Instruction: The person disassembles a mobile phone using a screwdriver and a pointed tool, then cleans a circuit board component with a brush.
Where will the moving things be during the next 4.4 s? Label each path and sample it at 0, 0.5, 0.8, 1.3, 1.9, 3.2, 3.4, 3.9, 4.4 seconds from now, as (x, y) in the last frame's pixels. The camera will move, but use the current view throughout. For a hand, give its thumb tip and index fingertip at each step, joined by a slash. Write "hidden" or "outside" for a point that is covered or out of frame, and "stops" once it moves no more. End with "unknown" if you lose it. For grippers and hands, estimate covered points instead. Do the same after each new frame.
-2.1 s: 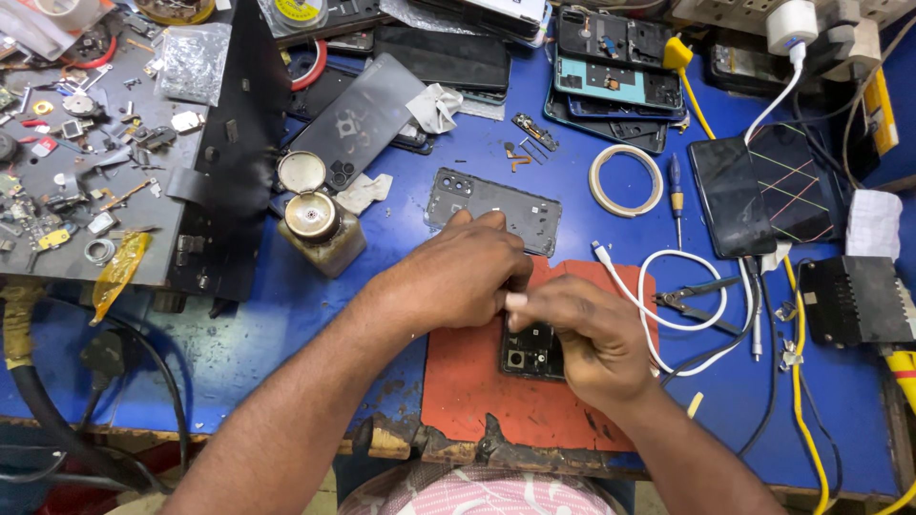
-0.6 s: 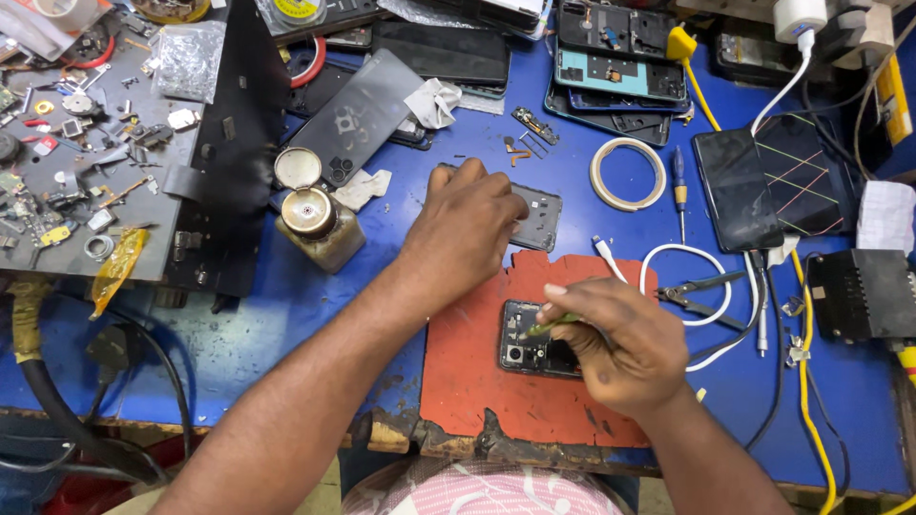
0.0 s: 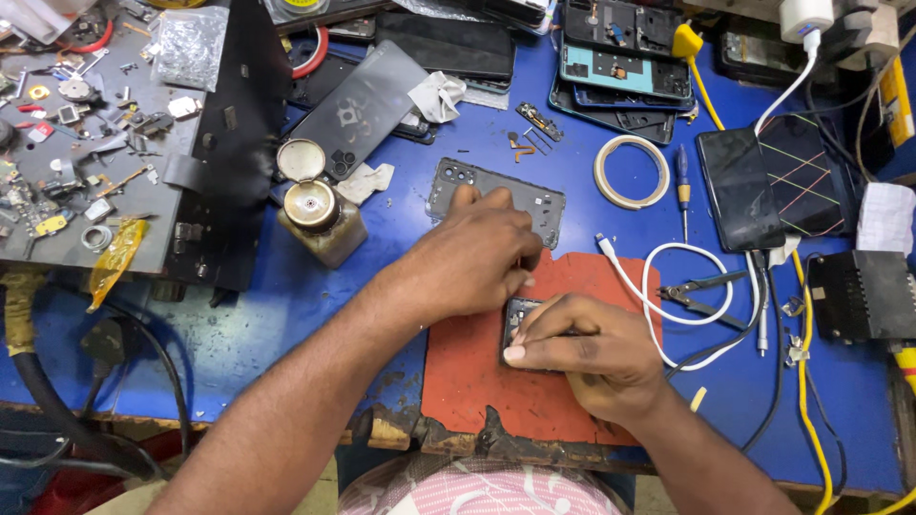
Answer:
left hand: (521, 282)/(517, 273) (519, 306)/(520, 284) (521, 307)/(520, 286) (520, 308)/(519, 288) (522, 300)/(520, 286) (524, 306)/(527, 299) (521, 308)/(523, 300) (536, 311)/(540, 295) (543, 307)/(542, 298)
right hand: (553, 355)/(518, 353) (546, 330)/(519, 326) (560, 336)/(518, 316) (556, 341)/(517, 320) (568, 331)/(542, 304) (547, 341)/(528, 320) (543, 340)/(526, 321) (544, 368)/(521, 367) (571, 315)/(559, 293)

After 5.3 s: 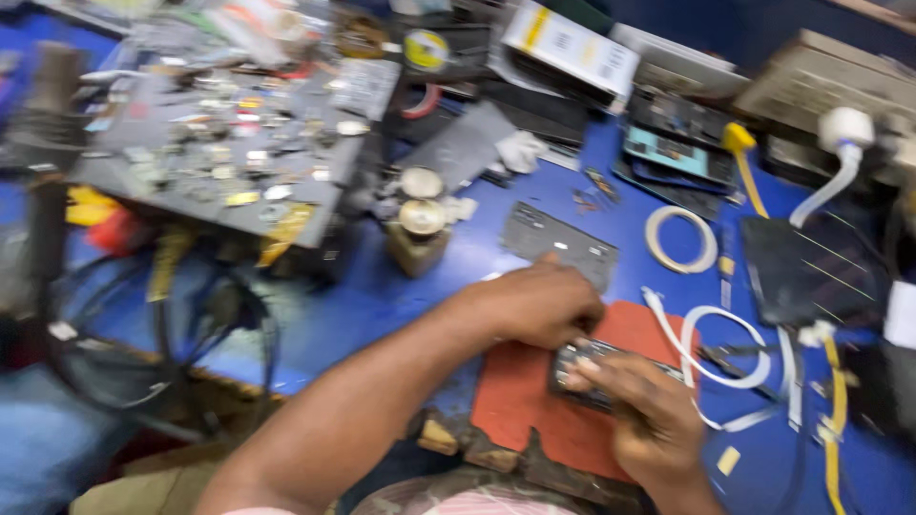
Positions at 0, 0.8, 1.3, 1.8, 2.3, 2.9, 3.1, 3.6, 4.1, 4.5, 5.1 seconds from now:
green screwdriver: hidden (663, 356) (631, 387) (619, 387) hidden hidden hidden hidden hidden (667, 356) (620, 371)
left hand: (575, 344)/(580, 335) (569, 343)/(593, 338) (568, 265)/(576, 262) (568, 333)/(571, 329) (569, 331)/(568, 330) (565, 331)/(569, 330) (566, 333)/(569, 330) (567, 333)/(570, 330) (565, 336)/(569, 331) (591, 360)/(590, 349) (563, 251)/(568, 245)
right hand: (614, 391)/(590, 361) (654, 356)/(670, 329) (630, 383)/(647, 354) (610, 389)/(622, 360) (610, 402)/(579, 369) (615, 404)/(589, 371) (608, 395)/(588, 367) (603, 404)/(583, 379) (608, 409)/(592, 374) (660, 358)/(683, 330) (617, 371)/(624, 343)

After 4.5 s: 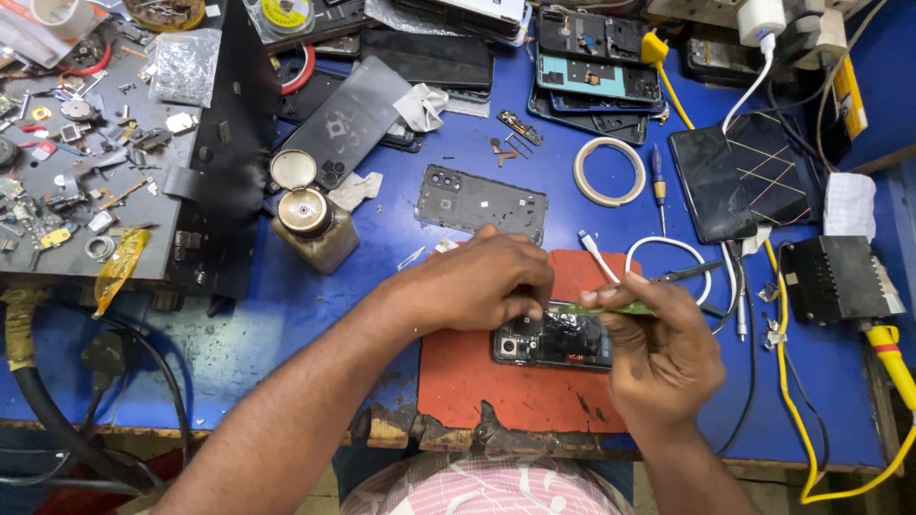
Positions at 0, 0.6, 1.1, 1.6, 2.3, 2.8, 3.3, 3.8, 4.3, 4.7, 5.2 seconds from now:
green screwdriver: (608, 308) (564, 331) (544, 347) (539, 335) (541, 333) (542, 331) (626, 304) (574, 320) (554, 298) (573, 270) (616, 284)
left hand: (537, 322)/(535, 310) (492, 210)/(498, 203) (491, 205)/(498, 199) (509, 227)/(517, 225) (508, 232)/(518, 226) (518, 241)/(526, 236) (537, 300)/(543, 293) (506, 203)/(506, 199) (506, 212)/(508, 206) (496, 295)/(501, 290) (505, 325)/(515, 322)
right hand: (603, 310)/(621, 278) (563, 329)/(562, 302) (554, 359)/(526, 340) (567, 335)/(538, 312) (562, 340)/(533, 320) (570, 346)/(543, 308) (617, 305)/(636, 276) (573, 320)/(579, 297) (558, 300)/(561, 278) (577, 270)/(587, 237) (615, 288)/(634, 253)

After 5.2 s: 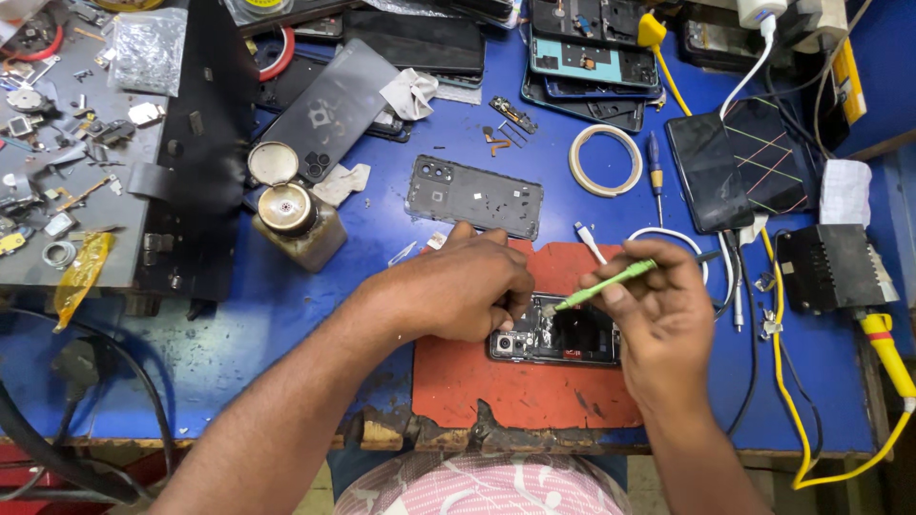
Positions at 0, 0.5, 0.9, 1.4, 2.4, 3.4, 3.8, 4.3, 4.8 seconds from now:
green screwdriver: (607, 283) (616, 292) (588, 289) (565, 285) (573, 290) (571, 290) (571, 289) (554, 300) (555, 286)
left hand: (495, 328)/(504, 324) (505, 249)/(506, 242) (506, 269)/(509, 265) (508, 293)/(513, 291) stops
right hand: (606, 287)/(625, 251) (620, 294)/(644, 264) (591, 293)/(608, 262) (564, 293)/(564, 259) (577, 289)/(583, 257) (574, 289)/(582, 257) (575, 284)/(583, 249) (567, 313)/(559, 279) (569, 285)/(557, 262)

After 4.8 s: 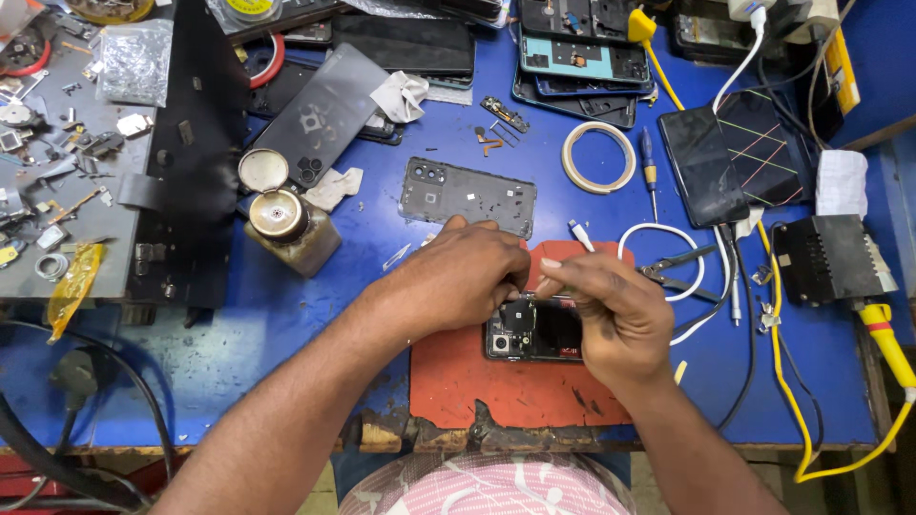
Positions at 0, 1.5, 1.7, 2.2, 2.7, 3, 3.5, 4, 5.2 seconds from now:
green screwdriver: (548, 286) (579, 292) (611, 289) (666, 292) (598, 344) (618, 339) (602, 325) (598, 325) (667, 276)
black phone board cover with foil flap: (545, 323) (545, 323) (545, 323) (545, 323) (539, 322) (548, 323) (542, 321) (543, 320) (484, 139)
left hand: (506, 294)/(511, 290) (505, 297)/(508, 293) (509, 295)/(512, 291) (494, 199)/(499, 194) (522, 262)/(531, 245) (536, 327)/(555, 303) (523, 335)/(507, 297) (501, 374)/(527, 288) (469, 200)/(453, 116)
right hand: (563, 285)/(549, 262) (581, 290)/(586, 258) (615, 283)/(636, 249) (677, 282)/(703, 244) (585, 355)/(586, 316) (569, 355)/(583, 314) (559, 328)/(575, 320) (561, 320)/(580, 339) (664, 287)/(665, 258)

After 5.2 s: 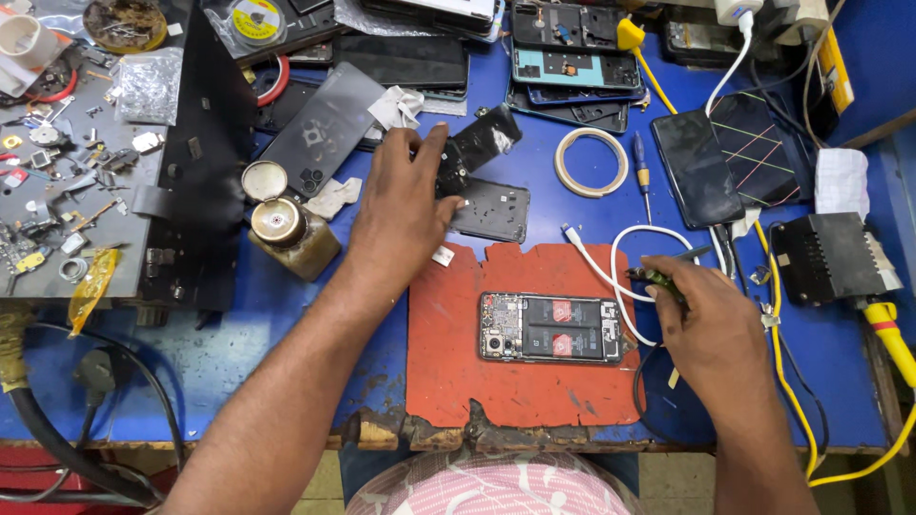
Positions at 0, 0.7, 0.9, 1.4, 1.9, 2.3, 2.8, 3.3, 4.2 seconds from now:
green screwdriver: (661, 280) (611, 271) (620, 273) (639, 279) stops
black phone board cover with foil flap: (471, 147) (466, 164) (470, 169) (471, 159) (481, 162) (501, 158) (454, 165) stops
left hand: (459, 207)/(441, 126) (462, 199)/(450, 142) (462, 197)/(458, 158) (462, 203)/(461, 169) (484, 202)/(492, 175) (480, 194)/(500, 160) (210, 461)/(203, 466) outside (507, 410)/(501, 391)
right hand: (653, 290)/(653, 261) (615, 277)/(610, 253) (569, 299)/(562, 283) (640, 255)/(631, 237) (812, 274)/(812, 257) (710, 312)/(721, 305) unknown

